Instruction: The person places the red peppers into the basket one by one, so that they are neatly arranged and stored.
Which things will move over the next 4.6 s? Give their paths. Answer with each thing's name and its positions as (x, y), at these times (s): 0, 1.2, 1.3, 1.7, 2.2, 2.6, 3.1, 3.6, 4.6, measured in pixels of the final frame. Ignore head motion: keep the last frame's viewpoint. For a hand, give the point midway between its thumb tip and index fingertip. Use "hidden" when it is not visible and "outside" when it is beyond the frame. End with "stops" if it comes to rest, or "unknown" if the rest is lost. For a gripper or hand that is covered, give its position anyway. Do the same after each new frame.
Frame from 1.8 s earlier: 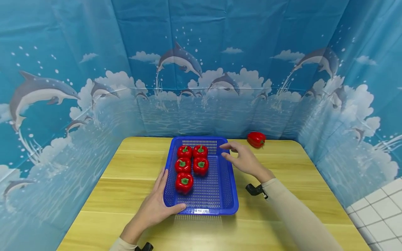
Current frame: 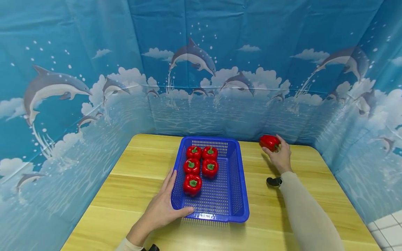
red bell pepper: (269, 143) (266, 147) (264, 148) (260, 149) (257, 150) (254, 149) (252, 150) (248, 152) (237, 158)
right hand: (276, 141) (275, 147) (274, 147) (270, 148) (267, 149) (265, 147) (263, 148) (258, 149) (245, 154)

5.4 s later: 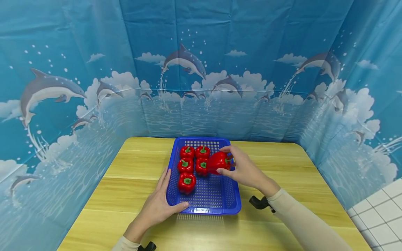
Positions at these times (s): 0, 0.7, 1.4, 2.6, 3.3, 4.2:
red bell pepper: (219, 163) (212, 172) (210, 175) (205, 180) (205, 182) (204, 183)
right hand: (225, 160) (216, 170) (212, 174) (207, 179) stops

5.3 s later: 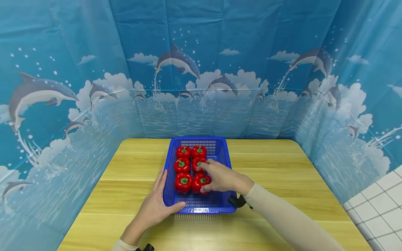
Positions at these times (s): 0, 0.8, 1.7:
right hand: (205, 182) (214, 174) (232, 168)

